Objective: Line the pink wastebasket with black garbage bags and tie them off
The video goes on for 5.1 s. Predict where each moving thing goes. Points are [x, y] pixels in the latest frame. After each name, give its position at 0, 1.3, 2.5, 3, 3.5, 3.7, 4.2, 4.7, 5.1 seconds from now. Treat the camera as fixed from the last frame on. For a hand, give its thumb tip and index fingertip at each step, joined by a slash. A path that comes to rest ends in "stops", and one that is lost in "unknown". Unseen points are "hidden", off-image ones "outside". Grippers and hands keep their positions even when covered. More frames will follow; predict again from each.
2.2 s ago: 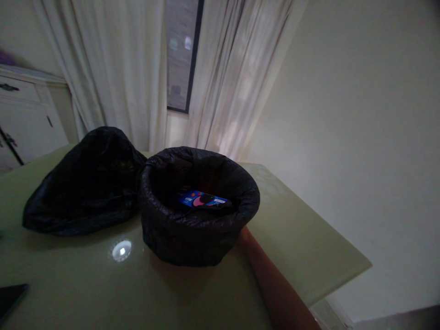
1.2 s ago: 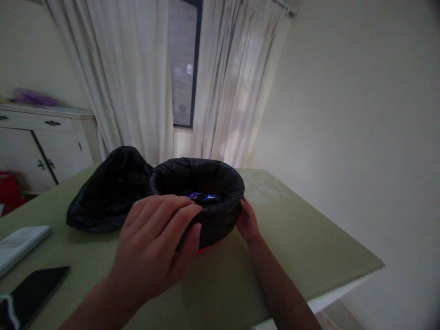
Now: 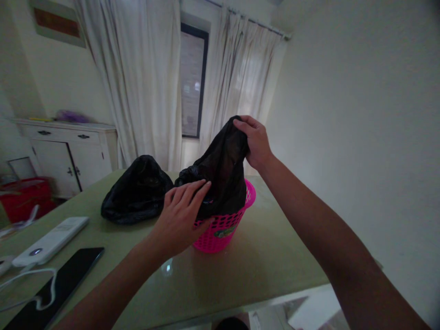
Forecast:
black garbage bag with trash: [219, 174] [215, 175] [207, 188] [203, 178] [193, 180] [193, 181] [191, 185] [198, 192] [200, 192]
left hand: [210, 213]/[210, 184] [180, 139]/[178, 142] [184, 155]/[176, 166] [151, 151]/[175, 162] [146, 150]/[177, 175] [165, 151]/[174, 165] [178, 154]/[183, 153] [189, 173]/[190, 157] [188, 174]/[196, 163]
right hand: [231, 120]/[233, 121] [258, 154]/[256, 145] [257, 150]/[252, 146] [227, 145]/[223, 145] [192, 154]/[192, 158] [191, 145]/[192, 159] [170, 179]/[171, 169] [179, 165]/[185, 160] [193, 170]/[197, 178]

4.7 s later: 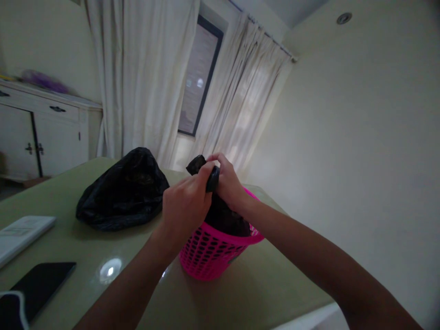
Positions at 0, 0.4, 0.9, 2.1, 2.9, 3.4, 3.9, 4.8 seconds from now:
black garbage bag with trash: [220, 209] [220, 208] [220, 207] [221, 206] [218, 211] [218, 209] [222, 204] [271, 217]
left hand: [210, 184]/[215, 166] [209, 185]/[221, 175] [212, 175]/[214, 172] [218, 180]/[211, 190] [187, 175]/[193, 164] [230, 239]/[230, 244] [240, 247]/[234, 251] [165, 214]/[157, 201]
right hand: [200, 173]/[204, 167] [213, 180]/[215, 190] [212, 177]/[216, 184] [225, 168]/[224, 172] [249, 188]/[230, 176] [226, 192]/[221, 193] [230, 184]/[224, 184] [277, 197]/[273, 195]

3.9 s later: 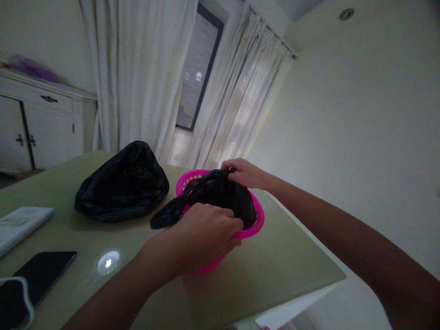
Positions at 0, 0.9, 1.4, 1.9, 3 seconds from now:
black garbage bag with trash: [220, 196] [266, 210] [276, 232] stops
empty black garbage bag: [125, 185] [123, 181] [131, 154] [233, 145] [215, 205]
left hand: [237, 236]/[231, 240] [164, 207]/[155, 195] [108, 120]/[116, 124] unknown
right hand: [228, 178]/[222, 178] [272, 191]/[269, 190] [267, 183]/[266, 179] [269, 168]/[282, 140] [257, 210]/[264, 198]

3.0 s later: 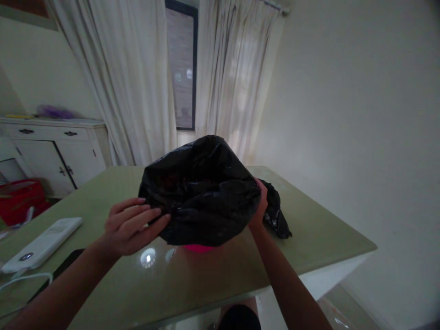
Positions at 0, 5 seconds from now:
empty black garbage bag: [201, 192] [190, 213]
left hand: [156, 218]/[166, 222] [154, 199]/[173, 198]
right hand: [248, 191]/[255, 178] [171, 192]/[177, 189]

